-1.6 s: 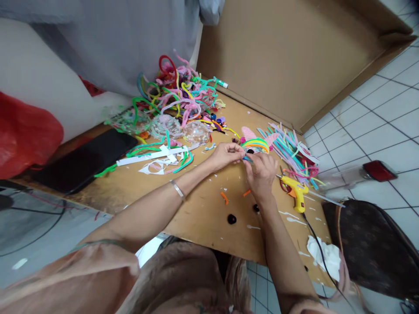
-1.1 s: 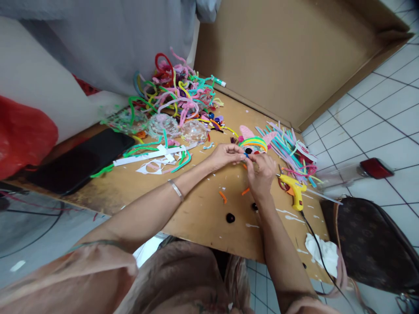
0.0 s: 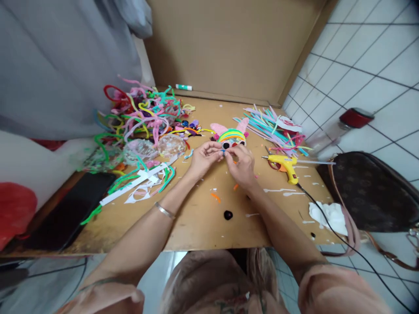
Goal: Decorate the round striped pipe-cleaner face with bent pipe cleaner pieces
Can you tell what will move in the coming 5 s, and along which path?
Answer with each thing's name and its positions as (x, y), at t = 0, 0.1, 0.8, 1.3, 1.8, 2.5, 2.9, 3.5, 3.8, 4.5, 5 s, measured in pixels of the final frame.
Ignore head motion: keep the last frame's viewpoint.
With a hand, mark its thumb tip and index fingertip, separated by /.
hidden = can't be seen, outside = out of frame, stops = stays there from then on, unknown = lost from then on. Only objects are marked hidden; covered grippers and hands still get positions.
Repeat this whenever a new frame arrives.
left hand: (227, 154)/(221, 148) (228, 155)/(221, 149) (225, 150)/(219, 150) (222, 144)/(218, 145) (223, 145)/(220, 145) (224, 148)/(222, 148) (223, 149)/(224, 147) (224, 149)/(225, 148) (221, 150)/(220, 151) (222, 150)/(222, 146) (224, 151)/(226, 145)
right hand: (226, 152)/(224, 155) (228, 152)/(226, 156) (229, 151)/(226, 155) (232, 151)/(234, 133) (229, 152)/(231, 135) (229, 152)/(231, 134) (230, 152)/(232, 135) (229, 152)/(231, 135) (231, 151)/(233, 135) (224, 153)/(225, 151) (223, 152)/(224, 153)

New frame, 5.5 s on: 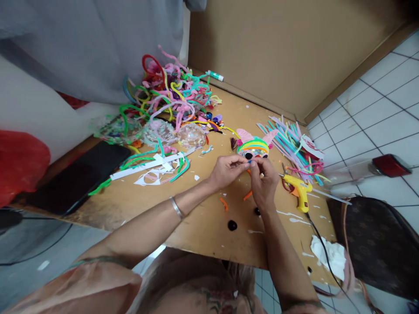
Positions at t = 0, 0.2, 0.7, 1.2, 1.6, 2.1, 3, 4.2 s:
short blue pipe cleaner piece: (250, 161) (254, 174) (258, 178) (253, 177) (253, 175) (250, 158) (243, 155) (243, 157)
left hand: (253, 165)/(248, 169) (256, 175)/(254, 178) (256, 177)/(255, 182) (250, 178)/(250, 181) (242, 165)/(242, 169) (238, 154)/(236, 150) (240, 153)/(240, 156) (244, 154)/(242, 148)
right hand: (254, 163)/(249, 165) (258, 173)/(254, 174) (262, 177)/(260, 178) (256, 179)/(256, 180) (256, 175)/(256, 177) (255, 158)/(255, 160) (246, 158)/(253, 143) (248, 159)/(247, 155)

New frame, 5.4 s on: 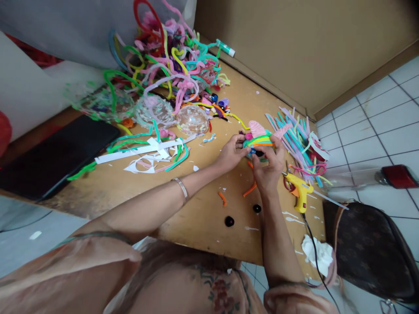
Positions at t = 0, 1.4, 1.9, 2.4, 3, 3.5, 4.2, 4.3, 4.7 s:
short blue pipe cleaner piece: (252, 151) (249, 151) (243, 149) (253, 160) (259, 163) (255, 165) (251, 166) stops
left hand: (253, 149)/(247, 140) (246, 153)/(245, 155) (248, 152)/(237, 149) (257, 164)/(246, 162) (259, 167)/(249, 173) (253, 168)/(250, 170) (248, 169)/(247, 173) (248, 169)/(245, 175) (243, 168)/(243, 171)
right hand: (255, 154)/(254, 149) (252, 152)/(250, 149) (251, 153)/(257, 141) (255, 164)/(249, 163) (265, 168)/(260, 171) (261, 168)/(256, 174) (256, 168)/(249, 170) (254, 168)/(248, 169) (253, 170)/(245, 171)

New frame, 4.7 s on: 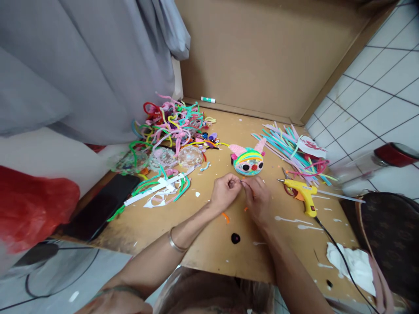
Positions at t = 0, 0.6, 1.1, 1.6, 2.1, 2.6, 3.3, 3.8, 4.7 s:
left hand: (238, 183)/(238, 186) (237, 178)/(232, 188) (243, 182)/(242, 186) (240, 185)/(239, 189) (240, 185)/(240, 189) (238, 180)/(238, 184) (239, 176)/(234, 186) (242, 175)/(238, 179) (243, 174)/(238, 177)

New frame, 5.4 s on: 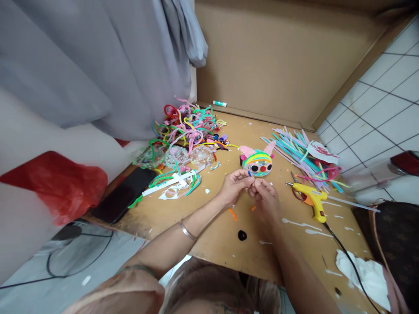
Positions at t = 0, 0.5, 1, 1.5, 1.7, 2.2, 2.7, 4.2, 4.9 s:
short blue pipe cleaner piece: (250, 174) (247, 175) (254, 174) (253, 176) (254, 177) (254, 178) (255, 179) (253, 186) (256, 185)
left hand: (256, 180)/(250, 179) (255, 178)/(248, 178) (253, 174)/(250, 176) (259, 180)/(253, 185) (257, 180)/(254, 185) (257, 186)/(254, 192) (252, 184)/(251, 189) (256, 184)/(253, 185) (257, 184)/(254, 185)
right hand: (255, 181)/(255, 192) (253, 183)/(251, 191) (257, 184)/(255, 190) (256, 184)/(255, 193) (257, 184)/(255, 192) (259, 181)/(254, 185) (258, 180)/(253, 183) (256, 180)/(252, 181) (259, 178)/(255, 182)

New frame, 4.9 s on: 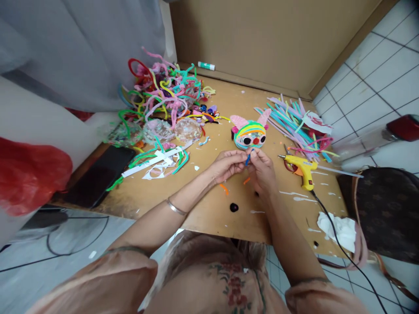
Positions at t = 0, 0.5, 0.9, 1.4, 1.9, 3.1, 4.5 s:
left hand: (249, 157)/(246, 158) (249, 158)/(243, 160) (245, 159)/(245, 160) (254, 158)/(250, 160) (253, 158)/(248, 163) (249, 152)/(245, 157) (247, 149)/(242, 157)

